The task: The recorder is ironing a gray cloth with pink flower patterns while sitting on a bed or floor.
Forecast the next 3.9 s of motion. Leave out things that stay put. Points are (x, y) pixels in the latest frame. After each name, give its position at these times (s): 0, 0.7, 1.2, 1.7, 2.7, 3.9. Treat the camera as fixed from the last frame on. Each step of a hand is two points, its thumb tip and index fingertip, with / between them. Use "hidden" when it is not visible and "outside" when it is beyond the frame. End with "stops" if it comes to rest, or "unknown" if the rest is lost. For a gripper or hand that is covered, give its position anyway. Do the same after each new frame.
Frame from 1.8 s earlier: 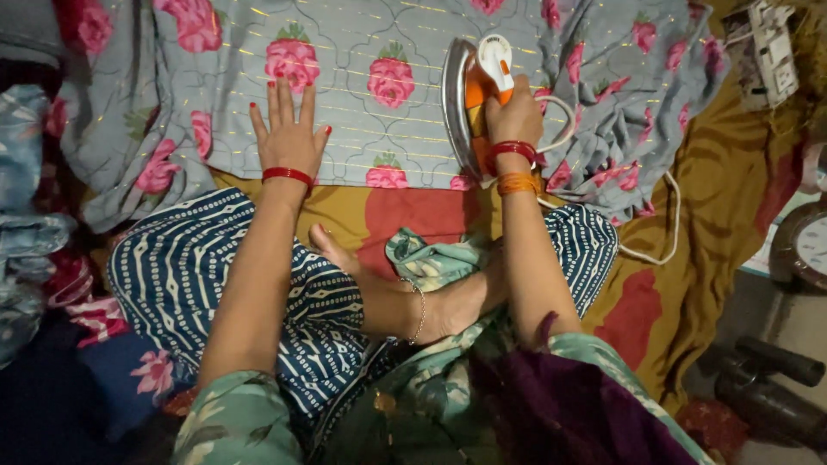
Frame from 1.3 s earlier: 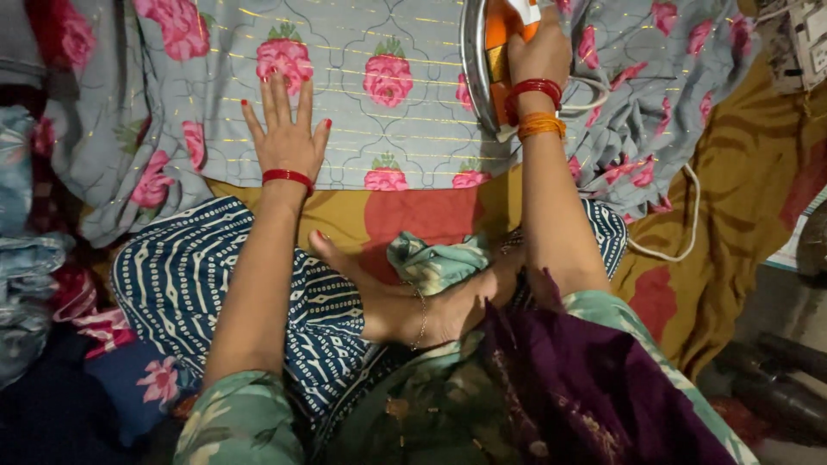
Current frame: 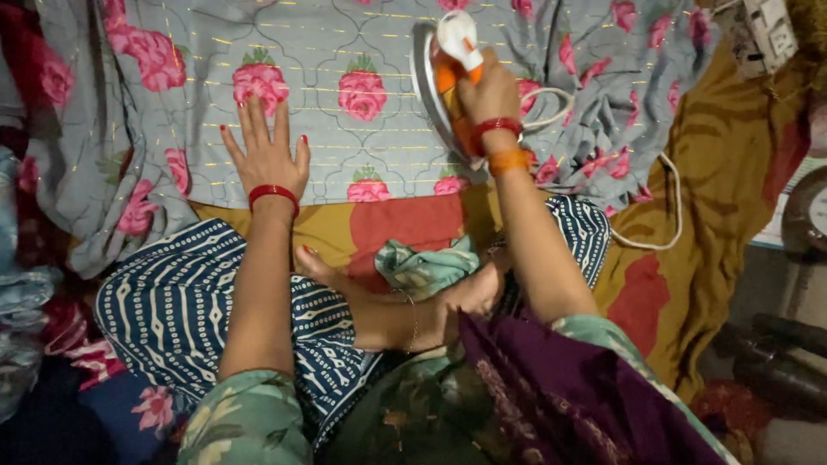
orange and white clothes iron: (451, 88) (424, 58) (388, 120) (378, 78) (338, 86) (299, 88)
left hand: (302, 142)/(278, 99) (304, 142)/(280, 99) (303, 142)/(278, 103) (307, 145)/(281, 106) (307, 149)/(272, 114) (262, 149)/(226, 116)
right hand: (468, 72)/(481, 57) (441, 43)/(451, 27) (406, 118)/(416, 97) (395, 73)/(404, 53) (354, 85)/(358, 59) (314, 81)/(313, 52)

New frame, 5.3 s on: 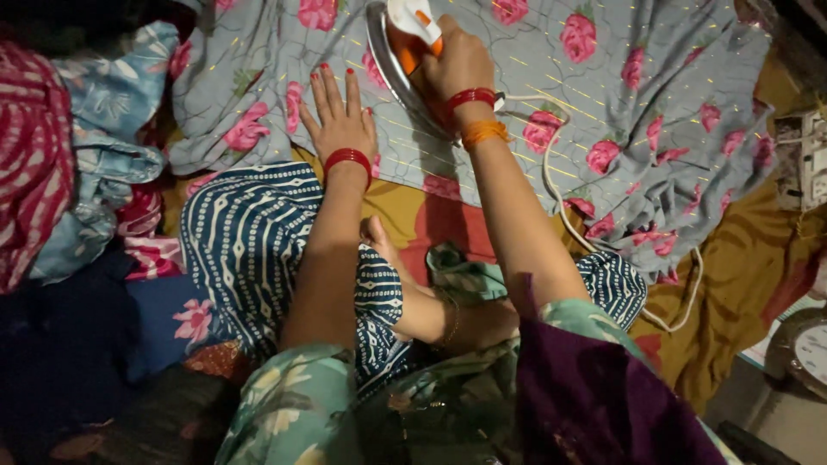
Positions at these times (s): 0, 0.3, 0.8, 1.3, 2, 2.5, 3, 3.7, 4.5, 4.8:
orange and white clothes iron: (411, 61) (416, 78) (423, 130) (436, 84) (465, 124) (483, 85) (507, 124) (537, 108) (582, 103) (568, 129)
left hand: (367, 112)/(348, 70) (370, 111)/(350, 68) (382, 124)/(371, 84) (388, 123)/(373, 80) (405, 133)/(403, 90) (406, 132)/(404, 88) (407, 130)/(404, 87) (407, 129)/(405, 86) (408, 129)/(406, 85) (416, 131)/(406, 83)
right hand: (428, 57)/(441, 36) (433, 78)/(446, 58) (438, 132)/(455, 112) (455, 82)/(468, 63) (481, 125)/(498, 111) (503, 82)/(518, 66) (525, 123)/(541, 110) (555, 100)/(572, 94) (602, 89)/(618, 85) (588, 120)/(604, 115)

